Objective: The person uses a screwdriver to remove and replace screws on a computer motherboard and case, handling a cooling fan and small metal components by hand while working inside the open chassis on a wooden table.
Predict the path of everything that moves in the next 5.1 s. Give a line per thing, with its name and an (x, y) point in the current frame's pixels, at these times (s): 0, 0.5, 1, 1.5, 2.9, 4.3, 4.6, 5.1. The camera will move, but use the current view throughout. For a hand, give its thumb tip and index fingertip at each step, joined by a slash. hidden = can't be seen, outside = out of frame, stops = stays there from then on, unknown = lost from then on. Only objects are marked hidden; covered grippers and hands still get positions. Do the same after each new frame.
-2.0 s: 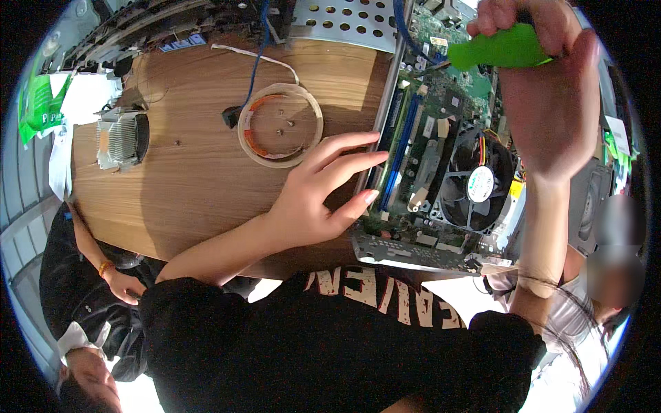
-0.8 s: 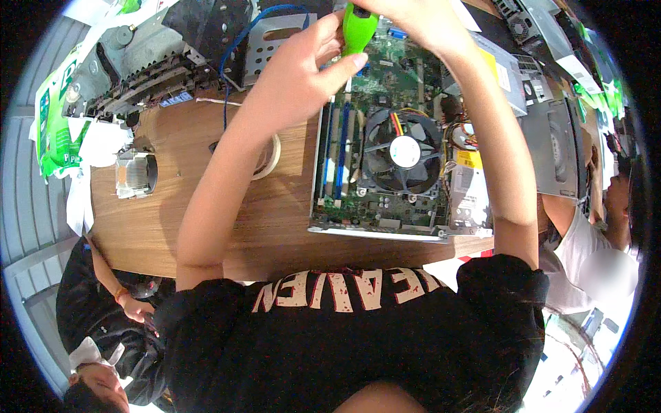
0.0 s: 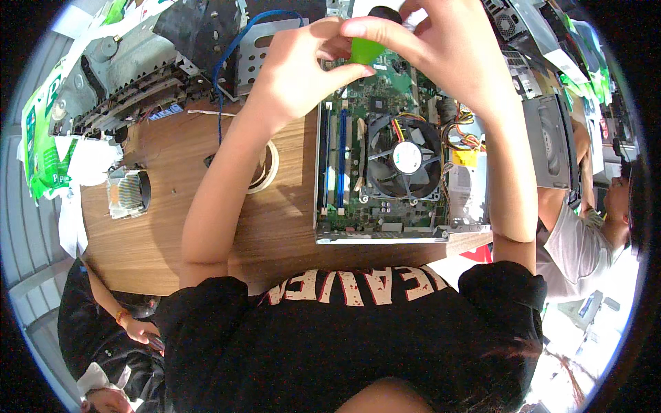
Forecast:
green-handled screwdriver: (366, 50) (365, 48) (362, 51) (354, 49) (345, 55) (485, 77) (526, 126) (527, 152)
small metal screw: hidden hidden hidden hidden hidden (292, 132) (251, 157) (243, 153)
left hand: (365, 74)/(358, 45) (364, 77)/(364, 53) (360, 83)/(356, 55) (347, 71)/(337, 54) (345, 81)/(323, 64) (290, 133)/(285, 132) (243, 159)/(240, 154) (238, 159)/(235, 149)
right hand: (358, 27)/outside (361, 53)/outside (374, 45)/(363, 26) (367, 32)/(377, 11) (358, 38)/outside (597, 109)/(574, 68) (581, 142)/(567, 102) (576, 170)/(574, 128)

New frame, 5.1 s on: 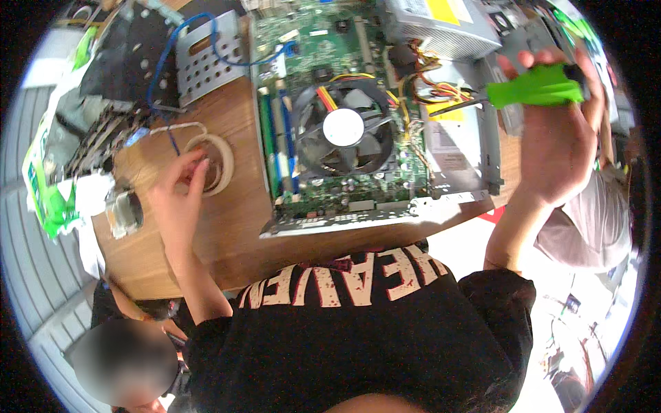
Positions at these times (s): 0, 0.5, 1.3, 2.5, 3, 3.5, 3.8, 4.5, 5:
green-handled screwdriver: (516, 90) (498, 90) (489, 76) (458, 74) (453, 73) (454, 78) (432, 56) hidden hidden
left hand: (202, 162)/(198, 154) (200, 153)/(201, 145) (225, 126)/(232, 110) (430, 90)/(435, 67) (423, 96)/(423, 72) (436, 105)/(438, 79) (423, 70)/(428, 36) (421, 93)/(421, 60) (419, 72)/(414, 49)
right hand: (587, 109)/(572, 50) (551, 60)/(507, 72) (480, 40)/(483, 85) (487, 97)/(451, 29) (467, 8)/(440, 1) (474, 12)/(456, 1) outside (470, 15)/(417, 16) (448, 55)/outside

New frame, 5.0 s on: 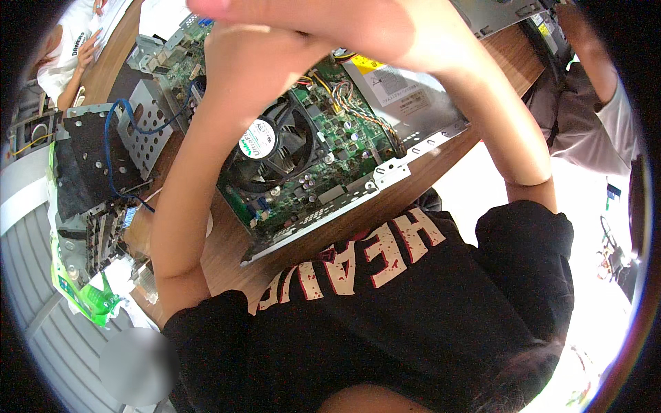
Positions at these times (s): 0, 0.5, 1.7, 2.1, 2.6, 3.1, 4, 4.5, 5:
green-handled screwdriver: hidden (309, 9) (354, 22) (412, 33) (433, 39) (424, 55) (407, 65) (426, 53) (427, 51)
small metal screw: hidden hidden hidden hidden hidden (311, 65) (171, 206) (197, 214) (206, 218)
left hand: (320, 32)/(306, 11) (307, 28)/(283, 16) (307, 64)/(286, 66) (249, 87)/(237, 92) (251, 117)/(238, 124) (269, 99)/(282, 71) (170, 211)/(166, 201) (198, 221)/(190, 217) (207, 227)/(197, 219)
right hand: (222, 31)/outside outside outside (335, 60)/(332, 55) (350, 58)/(343, 58) (337, 67)/(327, 54) (427, 7)/outside outside outside

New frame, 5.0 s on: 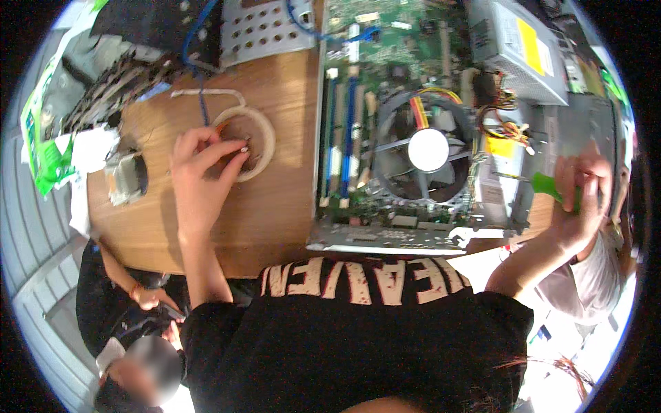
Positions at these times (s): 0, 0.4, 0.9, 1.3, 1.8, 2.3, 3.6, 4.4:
green-handled screwdriver: (547, 185) (553, 180) (536, 87) (512, 75) (528, 70) (536, 68) (615, 135) outside
left hand: (240, 159)/(236, 144) (234, 155)/(230, 143) (232, 176)/(229, 166) (311, 251)/(328, 222) (323, 254)/(330, 234) (327, 253)/(319, 239) (302, 215)/(321, 207) (328, 233)/(344, 216)
right hand: (592, 189)/(583, 165) (594, 185)/(582, 177) (502, 69)/(493, 30) (486, 70)/(485, 36) (491, 68)/(496, 44) (500, 70)/(501, 47) unknown

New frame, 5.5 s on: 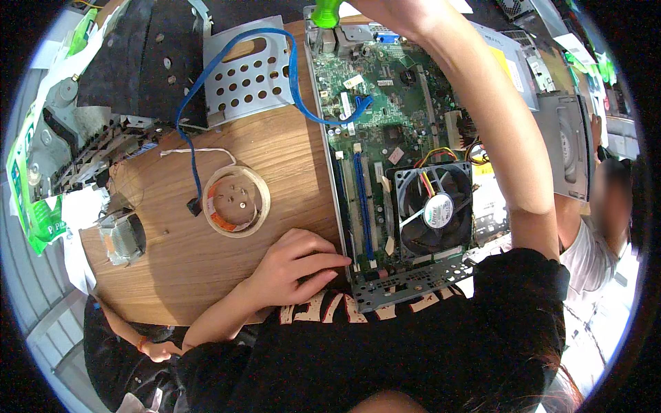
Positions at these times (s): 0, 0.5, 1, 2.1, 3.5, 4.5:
green-handled screwdriver: (326, 13) (336, 9) outside (313, 8) (319, 9) outside
left hand: (332, 275)/(345, 262) (329, 270)/(341, 263) (274, 166)/(268, 109) (320, 19)/outside (309, 21)/outside (318, 14)/(293, 10)

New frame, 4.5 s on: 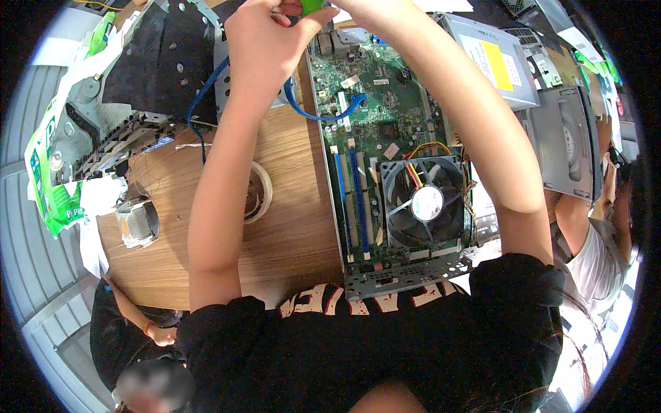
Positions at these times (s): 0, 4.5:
left hand: (314, 19)/(291, 17) (321, 26)/(304, 25)

